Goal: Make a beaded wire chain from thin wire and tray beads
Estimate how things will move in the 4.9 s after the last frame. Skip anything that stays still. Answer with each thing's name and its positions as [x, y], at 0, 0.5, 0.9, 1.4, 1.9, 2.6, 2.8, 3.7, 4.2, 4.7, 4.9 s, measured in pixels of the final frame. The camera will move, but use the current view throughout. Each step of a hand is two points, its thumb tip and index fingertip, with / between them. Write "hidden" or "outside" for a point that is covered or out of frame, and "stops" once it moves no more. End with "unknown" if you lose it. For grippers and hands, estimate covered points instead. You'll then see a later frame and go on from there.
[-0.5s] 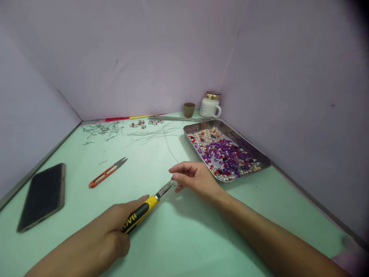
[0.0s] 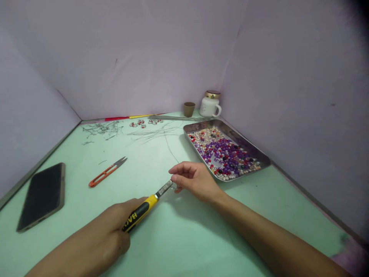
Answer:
yellow and black pliers: [144, 207] [144, 209] [143, 208] [144, 207] [137, 193] [135, 188] [134, 188] [126, 181] stops
small beaded wire ring: [174, 182] [175, 183] [175, 185] [175, 185] [177, 172] [169, 179] [168, 179] [162, 193] [157, 183] [149, 183] [158, 192]
left hand: [123, 239]/[152, 200] [119, 241]/[144, 204] [120, 240]/[144, 205] [121, 235]/[145, 204] [134, 209]/[144, 201] [140, 191]/[146, 182] [141, 191]/[147, 182] [155, 195]/[161, 193] [154, 187]/[157, 190] [147, 185]/[152, 181] [155, 192]/[158, 186]
right hand: [170, 178]/[170, 174] [171, 178]/[170, 173] [172, 179]/[171, 173] [171, 178]/[171, 173] [176, 167]/[175, 165] [170, 178]/[171, 173] [168, 180]/[169, 175] [175, 172]/[174, 165] [176, 181]/[174, 182] [159, 239]/[160, 240] [156, 253]/[160, 252]

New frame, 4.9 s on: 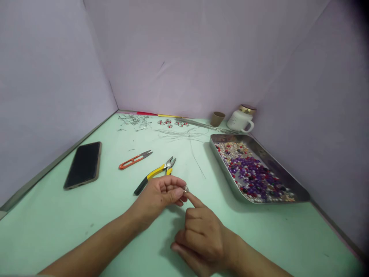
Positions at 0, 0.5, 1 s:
small beaded wire ring: [186, 190] [191, 202] [191, 205]
left hand: [185, 189]/[185, 184] [194, 201]/[190, 202] [190, 192]/[192, 192]
right hand: [179, 246]/[181, 247] [170, 262]/[179, 256] [173, 249]/[174, 253]

